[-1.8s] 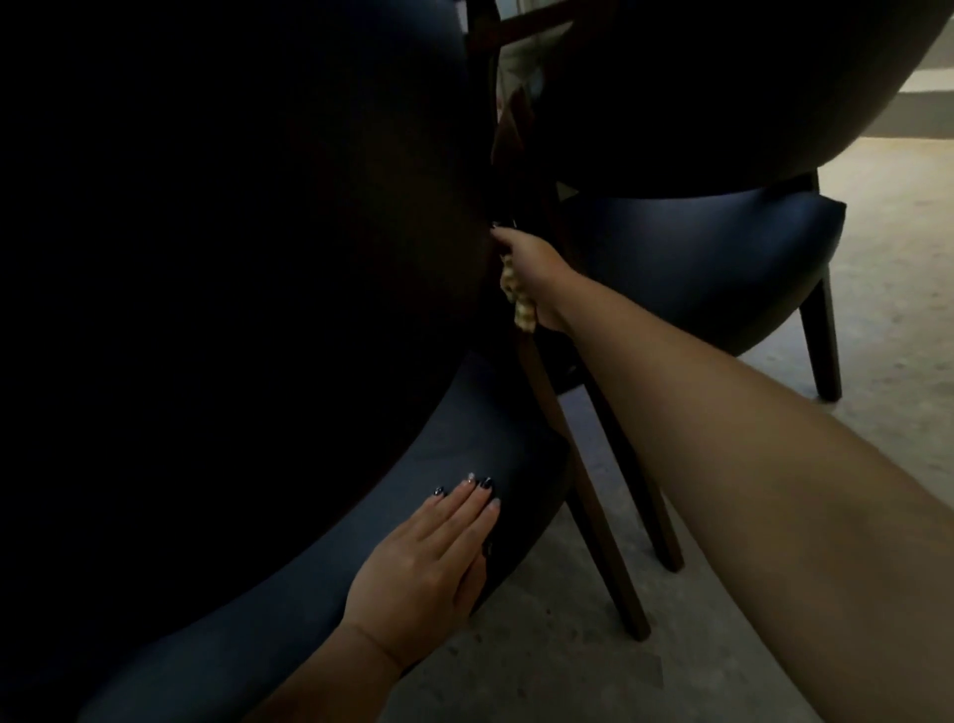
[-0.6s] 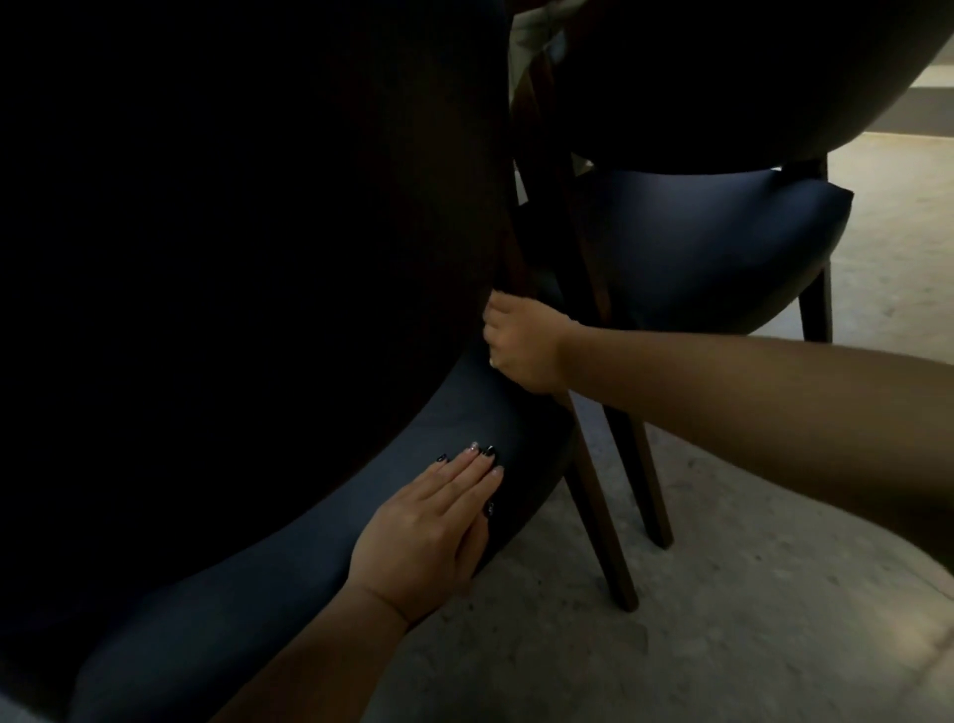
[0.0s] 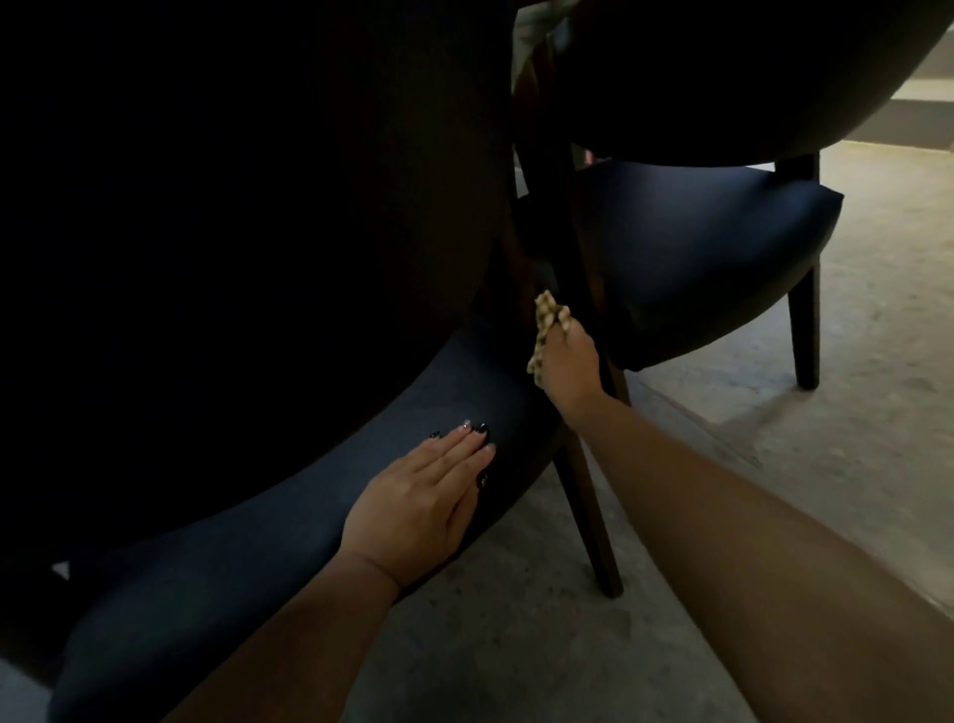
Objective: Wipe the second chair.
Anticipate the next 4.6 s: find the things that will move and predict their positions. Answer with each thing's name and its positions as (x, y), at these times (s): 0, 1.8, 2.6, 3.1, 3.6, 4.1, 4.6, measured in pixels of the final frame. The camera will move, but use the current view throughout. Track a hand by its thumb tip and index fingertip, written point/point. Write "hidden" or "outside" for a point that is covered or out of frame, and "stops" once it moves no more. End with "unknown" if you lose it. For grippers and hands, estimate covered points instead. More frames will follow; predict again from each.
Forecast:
checkered cleaning cloth: (547, 328) (168, 189) (63, 33) (81, 6) outside outside outside
black padded chair with wooden armrests: (291, 388) (291, 388) (291, 388) (291, 388) (276, 451) (292, 478) (316, 584)
left hand: (476, 481)/(488, 448) outside/(37, 221) outside outside/(77, 258) (341, 170)/(385, 286) (354, 124)/(413, 329) (450, 212)/(492, 499)
right hand: (551, 323)/(539, 321) (170, 174)/(182, 161) (57, 33)/(125, 10) outside/(146, 18) outside outside outside

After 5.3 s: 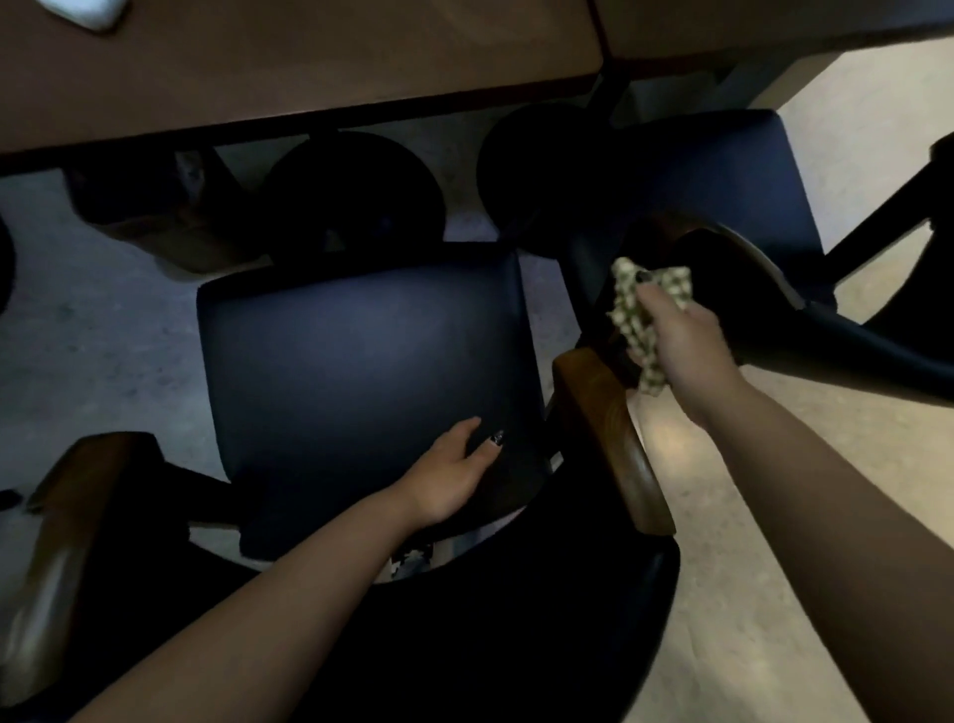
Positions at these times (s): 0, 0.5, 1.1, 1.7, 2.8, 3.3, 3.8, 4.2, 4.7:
checkered cleaning cloth: (644, 316) (554, 350) (536, 358) (528, 308) (283, 250) (184, 326) (198, 435) (191, 279) (344, 239)
left hand: (501, 438)/(477, 418) (489, 367)/(469, 310) (465, 375)/(439, 309) (465, 377)/(440, 310) (325, 380)/(270, 371) (313, 398)/(254, 397) (315, 412)/(267, 411) (318, 404)/(262, 407) (328, 360)/(269, 320)
right hand: (634, 283)/(620, 304) (541, 326)/(538, 343) (533, 321)/(520, 342) (525, 279)/(509, 290) (275, 256)/(285, 259) (183, 324)/(198, 316) (188, 431)/(201, 423) (185, 288)/(206, 283) (335, 243)/(353, 242)

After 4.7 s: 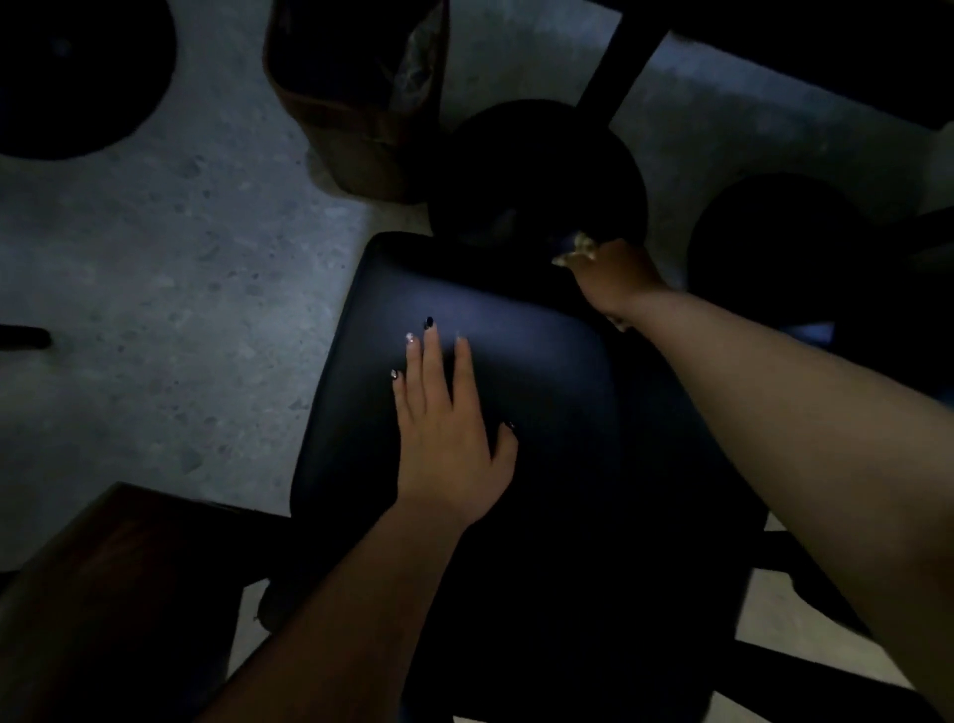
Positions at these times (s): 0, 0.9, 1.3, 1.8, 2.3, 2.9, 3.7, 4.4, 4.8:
checkered cleaning cloth: (581, 253) (709, 329) (526, 278) (422, 265) (380, 276) (426, 243) (356, 477) (425, 267) (644, 329)
left hand: (507, 424)/(461, 332) (494, 398)/(428, 323) (421, 405)/(435, 291) (346, 307)/(341, 256) (345, 300)/(374, 293) (340, 334)/(358, 342) (357, 384)/(348, 300) (426, 380)/(388, 252) (491, 411)/(513, 282)
right hand: (571, 255)/(584, 260) (711, 338)/(725, 324) (529, 297)/(538, 249) (429, 292)/(434, 238) (393, 297)/(381, 238) (433, 268)/(430, 212) (388, 480)/(336, 440) (434, 288)/(442, 226) (645, 354)/(667, 304)

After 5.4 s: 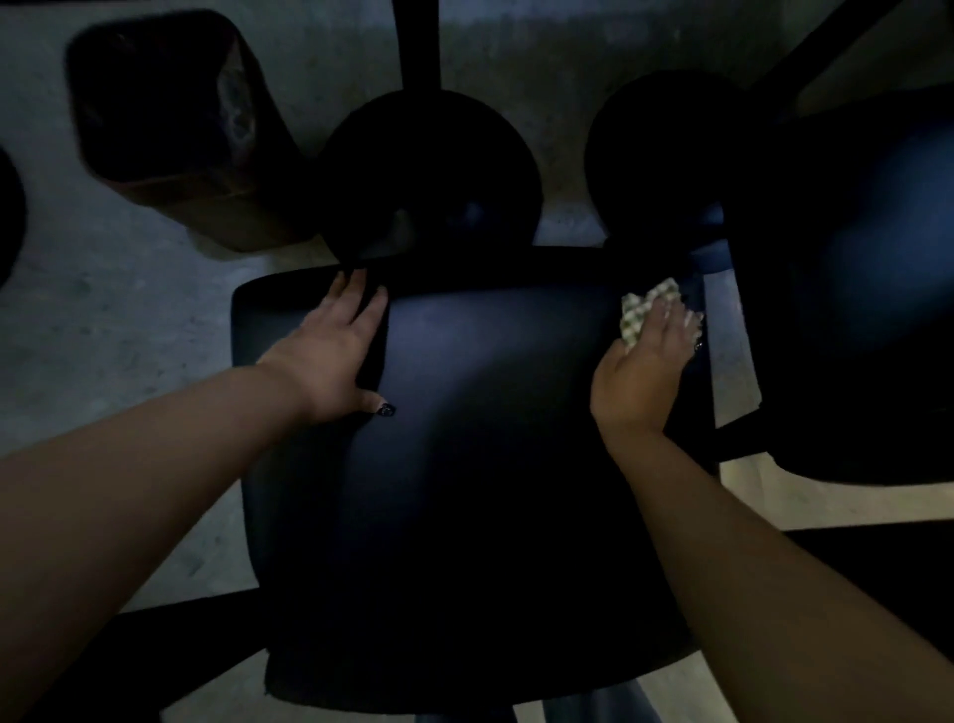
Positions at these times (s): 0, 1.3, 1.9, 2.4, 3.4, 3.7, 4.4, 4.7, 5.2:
checkered cleaning cloth: (653, 315) (385, 372) (652, 321) (695, 422) (676, 513) (668, 350) (436, 425) (638, 417) (541, 417)
left hand: (388, 407)/(378, 277) (313, 452)/(343, 324) (343, 449)/(363, 331) (375, 441)/(375, 325) (435, 415)/(465, 347) (410, 387)/(454, 344) (341, 384)/(366, 327) (353, 390)/(372, 326) (399, 392)/(406, 344)
right hand: (626, 341)/(668, 296) (420, 403)/(387, 351) (643, 361)/(667, 300) (669, 438)/(725, 425) (642, 490)/(696, 520) (632, 367)/(689, 348) (446, 474)/(441, 408) (605, 447)/(654, 414) (572, 420)/(550, 411)

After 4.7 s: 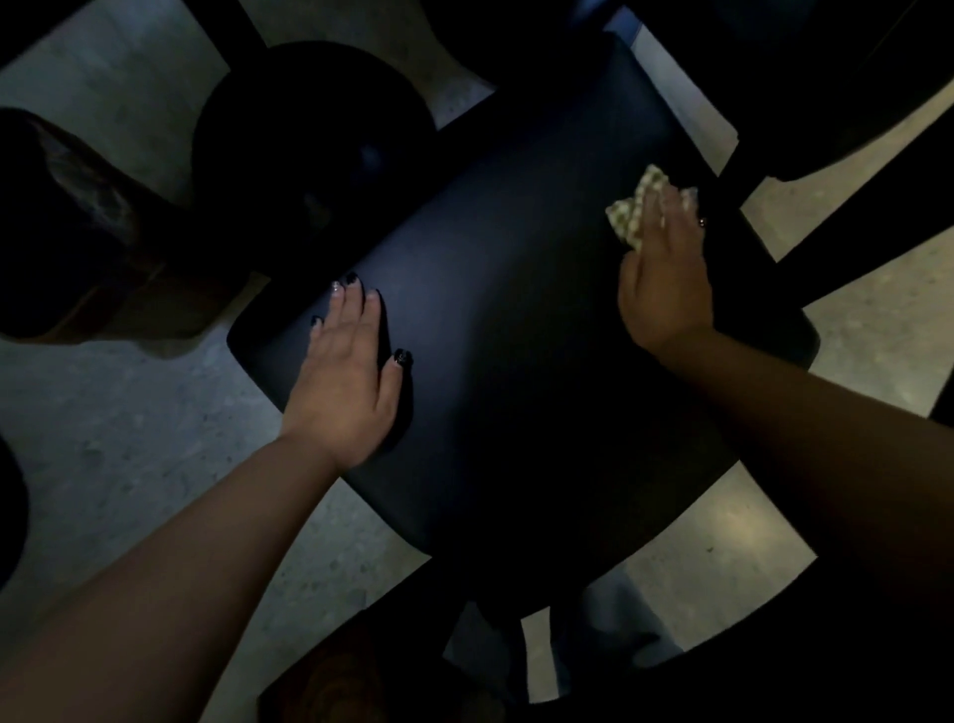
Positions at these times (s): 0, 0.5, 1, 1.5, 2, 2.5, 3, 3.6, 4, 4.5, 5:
checkered cleaning cloth: (647, 210) (570, 257) (575, 287) (562, 318) (567, 319) (736, 247) (730, 306) (741, 408) (640, 509) (591, 530) (560, 519)
left hand: (393, 351)/(369, 287) (436, 319)/(409, 279) (538, 293)/(522, 253) (518, 284)/(529, 270) (522, 288)/(515, 285) (696, 276)/(710, 254) (714, 347)/(772, 311) (702, 428)/(760, 433) (596, 526)/(644, 536) (444, 456)/(525, 368) (409, 502)/(471, 398)
right hand: (634, 257)/(659, 198) (599, 238)/(574, 247) (604, 272)/(622, 205) (599, 315)/(590, 290) (631, 281)/(623, 238) (876, 279)/(835, 207) outside/(944, 401) (854, 565)/(842, 443) (833, 566)/(806, 483) (643, 522)/(579, 459) (589, 542)/(523, 526)

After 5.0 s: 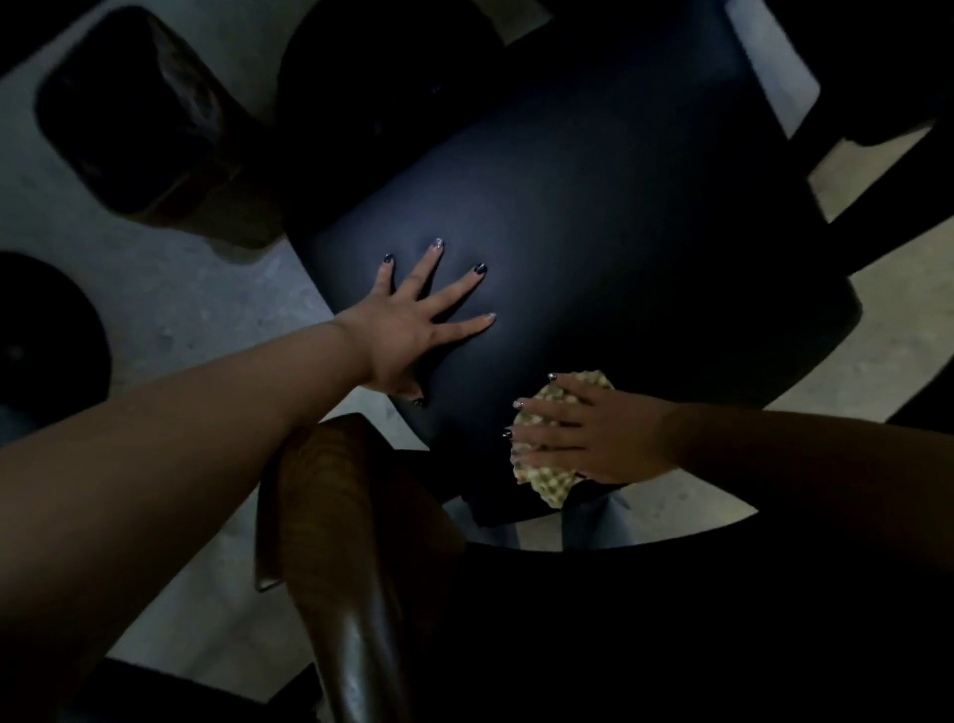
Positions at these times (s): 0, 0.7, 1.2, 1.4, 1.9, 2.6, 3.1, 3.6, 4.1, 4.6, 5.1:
checkered cleaning cloth: (558, 438) (552, 420) (711, 126) (596, 184) (642, 130) (583, 97) (391, 166) (525, 203) (630, 145) hidden hidden
left hand: (422, 396)/(491, 306) (419, 392)/(486, 306) (423, 394)/(446, 249) (433, 392)/(432, 235) (433, 389)/(395, 231) (441, 379)/(366, 239) (432, 379)/(360, 243) (419, 362)/(362, 243) (422, 255)/(197, 151) outside/(667, 485) unknown
right hand: (582, 463)/(522, 438) (563, 440)/(525, 441) (695, 169)/(708, 102) (592, 240)/(594, 174) (646, 171)/(632, 127) (588, 144)/(564, 111) (408, 194)/(376, 150) (554, 243)/(510, 193) (639, 133)/(564, 77) unknown

